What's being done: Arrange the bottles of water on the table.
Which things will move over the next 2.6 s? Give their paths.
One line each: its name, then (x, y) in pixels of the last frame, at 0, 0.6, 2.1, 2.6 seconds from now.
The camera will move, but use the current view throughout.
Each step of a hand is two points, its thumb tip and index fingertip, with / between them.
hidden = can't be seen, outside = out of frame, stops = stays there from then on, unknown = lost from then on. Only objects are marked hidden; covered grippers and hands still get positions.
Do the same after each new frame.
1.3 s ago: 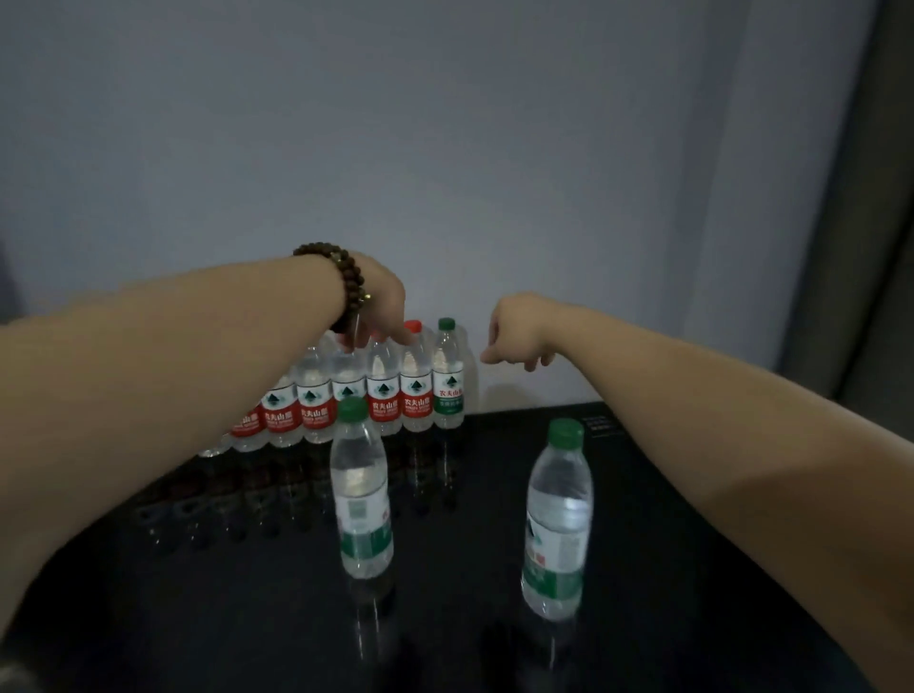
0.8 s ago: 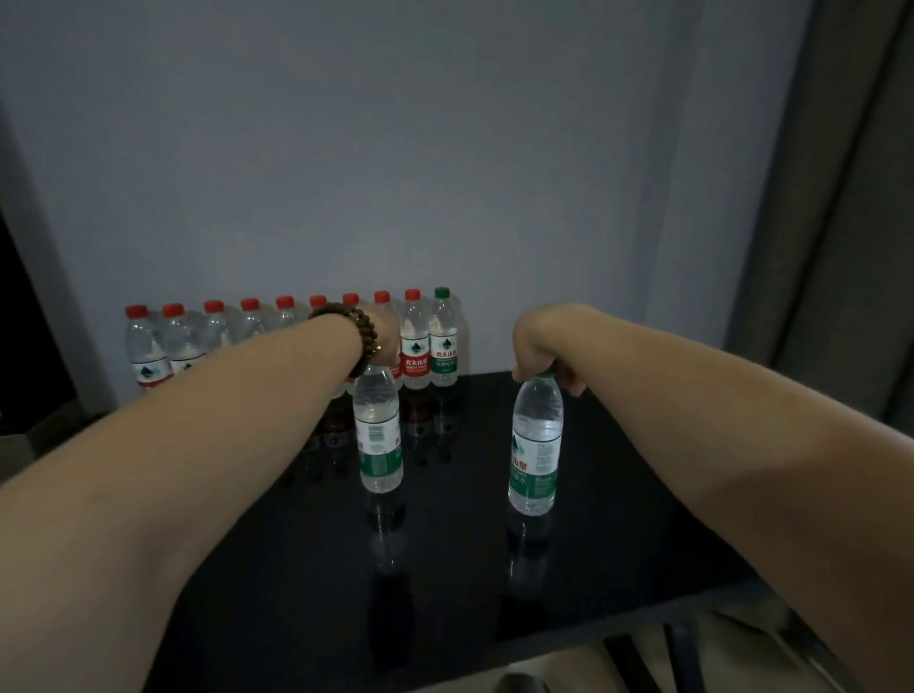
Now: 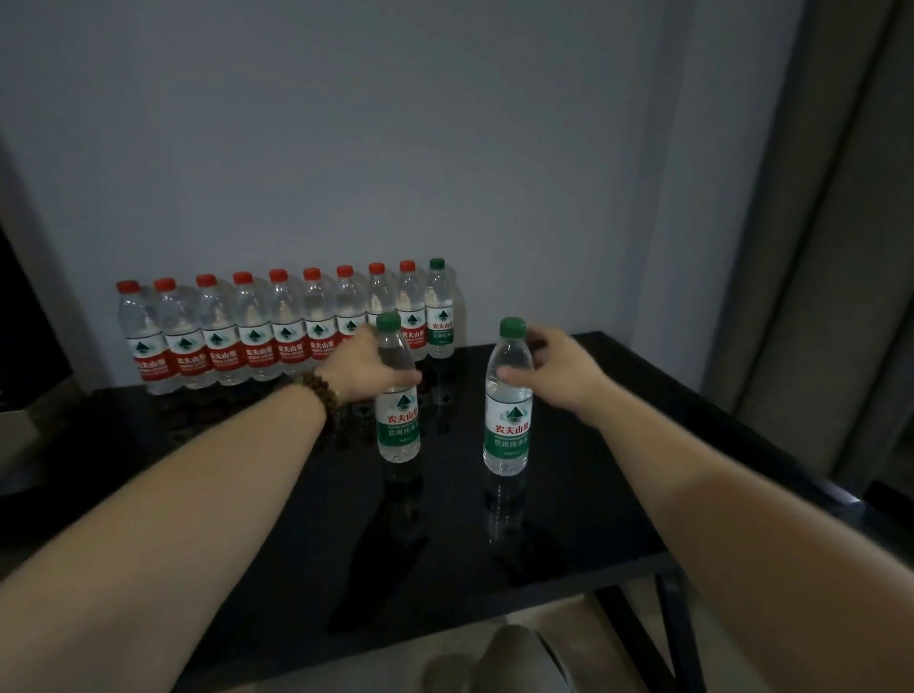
green-capped water bottle: (396, 393) (419, 377) (468, 309) (465, 306)
green-capped water bottle: (508, 400) (497, 377) (497, 308) (491, 304)
left hand: (428, 382)/(395, 348) (439, 432)/(407, 415) (478, 350)/(461, 342) (475, 346)/(457, 346)
right hand: (498, 379)/(520, 338) (485, 431)/(517, 411) (492, 350)/(509, 345) (488, 344)/(504, 340)

